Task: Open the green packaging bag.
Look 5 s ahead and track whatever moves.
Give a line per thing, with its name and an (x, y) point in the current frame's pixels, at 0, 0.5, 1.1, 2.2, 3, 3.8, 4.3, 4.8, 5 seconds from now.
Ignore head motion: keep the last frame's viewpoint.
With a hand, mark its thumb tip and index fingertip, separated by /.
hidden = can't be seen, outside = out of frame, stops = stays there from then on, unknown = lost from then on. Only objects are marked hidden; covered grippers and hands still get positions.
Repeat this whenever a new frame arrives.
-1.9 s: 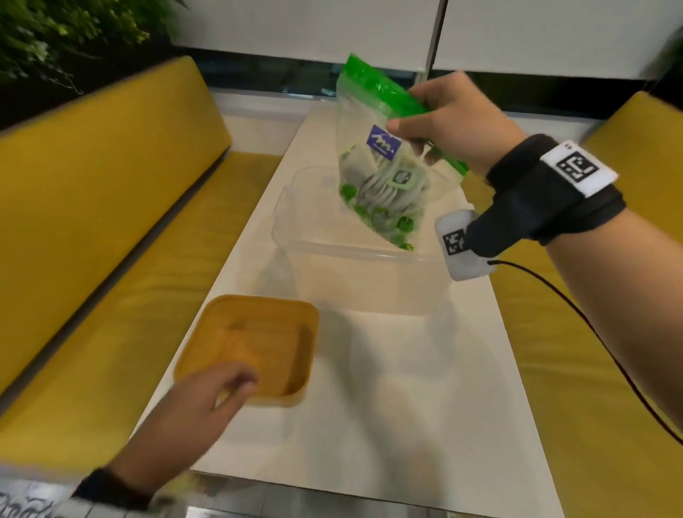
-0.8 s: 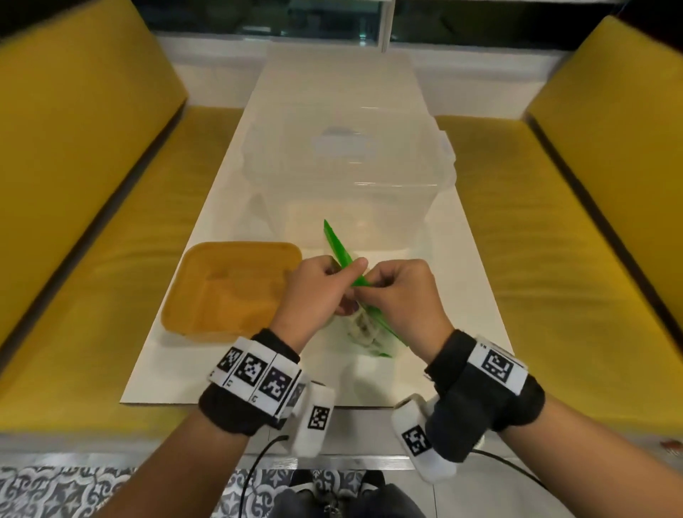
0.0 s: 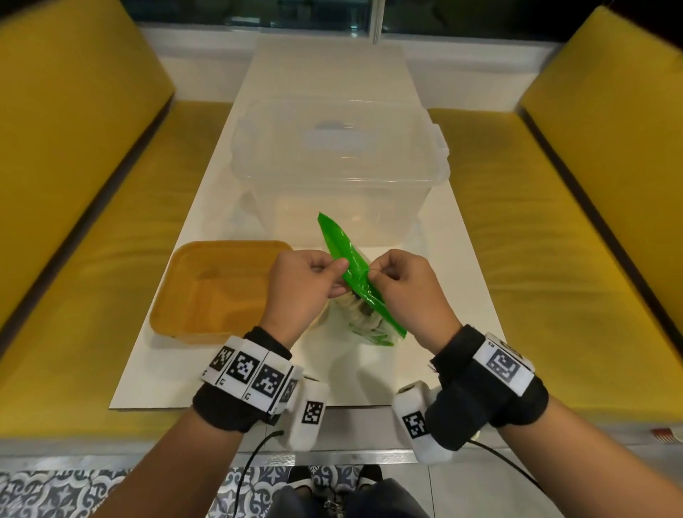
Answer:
clear zip bag with green top: (361, 294) (362, 289) (367, 307) (366, 298) (374, 299) (375, 291) (377, 299) (379, 299) (370, 302)
left hand: (344, 261)/(349, 269) (345, 263)/(362, 260) (356, 263)/(366, 280) (328, 275)/(341, 267) (356, 254)/(354, 240) (327, 273)/(337, 268) (343, 280)/(356, 276) (323, 275)/(334, 282) (323, 277)/(341, 275)
right hand: (372, 272)/(368, 278) (380, 272)/(372, 278) (351, 284)/(346, 289) (390, 260)/(381, 262) (353, 274)/(380, 275) (414, 280)/(394, 271) (407, 281)/(406, 281) (407, 263)/(393, 280) (396, 292)/(401, 289)

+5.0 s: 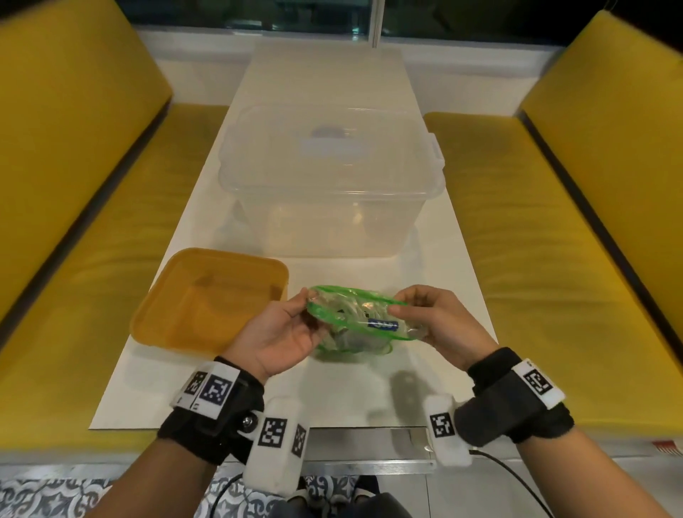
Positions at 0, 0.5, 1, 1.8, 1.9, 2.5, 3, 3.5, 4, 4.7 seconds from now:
left hand: (313, 293)/(331, 293) (337, 299)/(335, 310) (321, 285)/(336, 297) (309, 312)/(335, 310) (307, 302)/(336, 298) (334, 313)/(344, 301) (315, 309)/(323, 303) (309, 314)/(320, 299) (327, 297)/(330, 301) (322, 330)/(318, 315)
right hand: (388, 310)/(394, 307) (406, 280)/(401, 289) (387, 321)/(397, 328) (396, 298)/(402, 287) (397, 310)/(396, 303) (396, 323)/(388, 306) (408, 301)/(407, 299) (405, 315)/(388, 316) (394, 326)/(375, 291) (404, 317)/(400, 317)

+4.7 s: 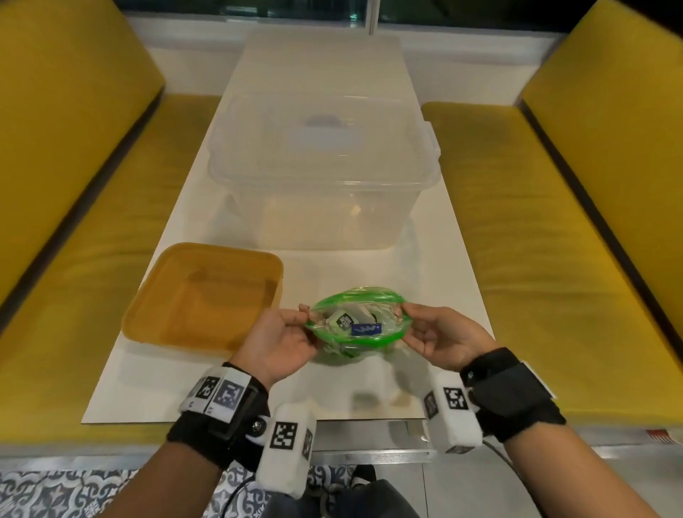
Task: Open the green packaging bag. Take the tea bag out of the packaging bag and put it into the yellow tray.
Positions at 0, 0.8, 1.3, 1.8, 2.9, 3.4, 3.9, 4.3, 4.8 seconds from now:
clear zip bag with green top: (359, 321) (358, 328) (359, 311) (361, 327) (371, 328) (359, 333) stops
white tea bag with green tag: hidden hidden hidden (356, 319) (356, 319) (356, 319) (356, 317) (362, 301) (311, 290)
left hand: (315, 323)/(310, 309) (312, 296)/(321, 314) (319, 307)/(331, 301) (334, 339)/(343, 292) (333, 323)/(352, 289) (235, 370)/(236, 342) (247, 355)/(254, 338) (325, 296)/(326, 270) (312, 276)/(316, 284)
right hand: (398, 310)/(395, 310) (392, 291)/(391, 306) (401, 311)/(394, 296) (378, 342)/(373, 303) (401, 335)/(390, 302) (381, 303)/(378, 275) (366, 310)/(367, 300) (372, 286)/(373, 288) (362, 305)/(368, 293)

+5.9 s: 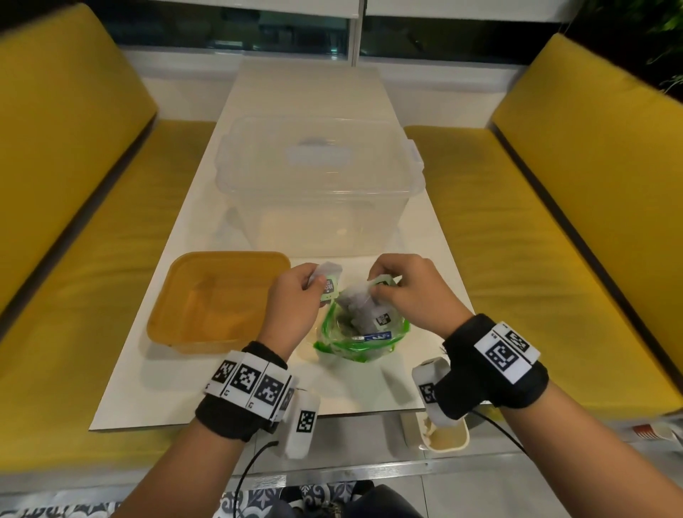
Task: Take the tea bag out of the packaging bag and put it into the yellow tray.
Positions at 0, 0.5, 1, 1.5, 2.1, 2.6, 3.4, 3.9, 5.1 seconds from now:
white tea bag with green tag: (327, 282) (327, 274) (285, 299) (172, 302) (125, 292) (99, 292) (88, 280) (104, 275) (93, 307)
white tea bag with green tag: (365, 298) (362, 265) (298, 278) (201, 274) (170, 246) (192, 279) (172, 269) stops
white tea bag with green tag: hidden (360, 278) (285, 288) (210, 298) (171, 282) (141, 300) (139, 267) (152, 264) (205, 288)
white tea bag with green tag: hidden hidden hidden hidden hidden hidden hidden (117, 271) (110, 312)
left hand: (322, 276)/(336, 273) (322, 270)/(342, 267) (308, 295)/(321, 287) (184, 284)/(203, 276) (151, 285)/(152, 270) (125, 285)/(117, 273) (114, 270)/(113, 259) (89, 246)/(136, 250) (101, 300)/(123, 293)
right hand: (377, 289)/(374, 288) (363, 252)/(365, 248) (290, 277)/(282, 272) (203, 264)/(208, 257) (182, 235)/(174, 229) (200, 264)/(191, 265) (110, 237)/(125, 251) (156, 246)/(139, 247) (197, 275)/(201, 277)

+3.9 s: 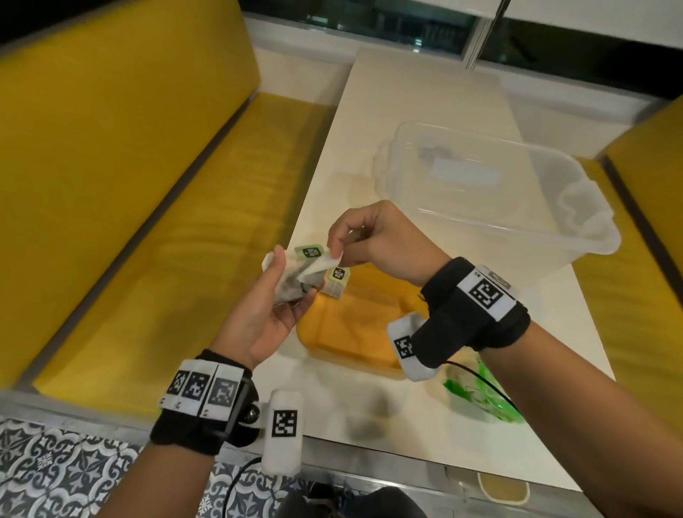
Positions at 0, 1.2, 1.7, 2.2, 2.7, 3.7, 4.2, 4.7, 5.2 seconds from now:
white tea bag with green tag: (284, 276) (252, 299) (322, 305) (380, 345) (255, 297) (281, 318) (292, 327) stops
white tea bag with green tag: (319, 269) (332, 292) hidden hidden hidden (337, 290) (337, 290) hidden hidden
white tea bag with green tag: (296, 273) (265, 307) (326, 296) (368, 317) (347, 286) (339, 302) (330, 308) (330, 311) (330, 301)
left hand: (282, 245)/(313, 254) (264, 294)/(278, 289) (342, 301)/(342, 288) (389, 315)/(396, 316) (267, 285)/(284, 277) (309, 320)/(299, 320) (319, 333)/(306, 328) (318, 333)/(304, 327) (318, 330)/(301, 326)
right hand: (342, 257)/(334, 257) (335, 280)/(339, 283) (319, 286)/(309, 275) (377, 297)/(376, 296) (359, 268)/(352, 271) (354, 297)/(364, 286) (333, 301)/(346, 299) (332, 282)/(323, 280) (340, 271)/(337, 273)

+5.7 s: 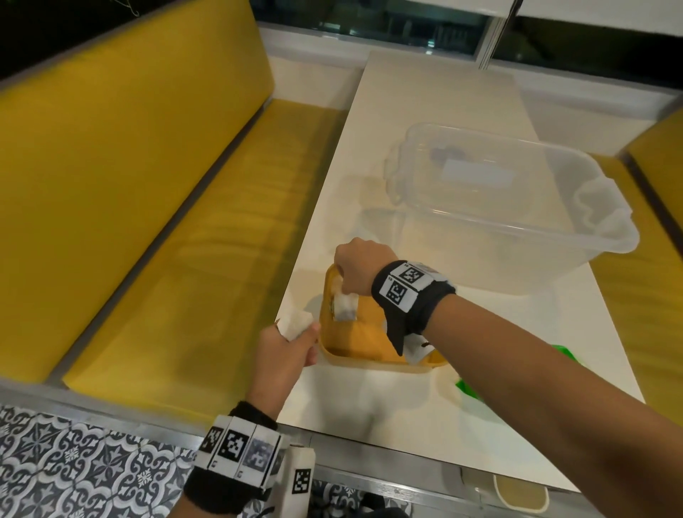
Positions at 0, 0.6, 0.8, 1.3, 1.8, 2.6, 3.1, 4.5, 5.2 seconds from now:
clear zip bag with green top: (514, 380) (514, 380) (514, 380) (514, 380) (514, 380) (514, 380) (514, 380) (514, 380) (626, 431)
white tea bag with green tag: (295, 324) (318, 305) (326, 298) (310, 299) (316, 291) (268, 313) (304, 312) (339, 314) (339, 314)
white tea bag with green tag: hidden (331, 304) (342, 297) (342, 281) (353, 282) (341, 314) stops
left hand: (315, 323)/(314, 328) (355, 306)/(359, 301) (348, 301)/(354, 301) (320, 278)/(330, 277) (343, 292)/(339, 296) (279, 308)/(286, 304) (308, 311)/(321, 299) (401, 335)/(412, 336) (523, 374)/(531, 347)
right hand: (346, 276)/(347, 270) (327, 306)/(323, 294) (346, 277)/(346, 274) (345, 271)/(329, 258) (354, 266)/(347, 264) (348, 301)/(344, 300) (314, 278)/(318, 277) (521, 259)/(516, 263) (540, 368)/(536, 357)

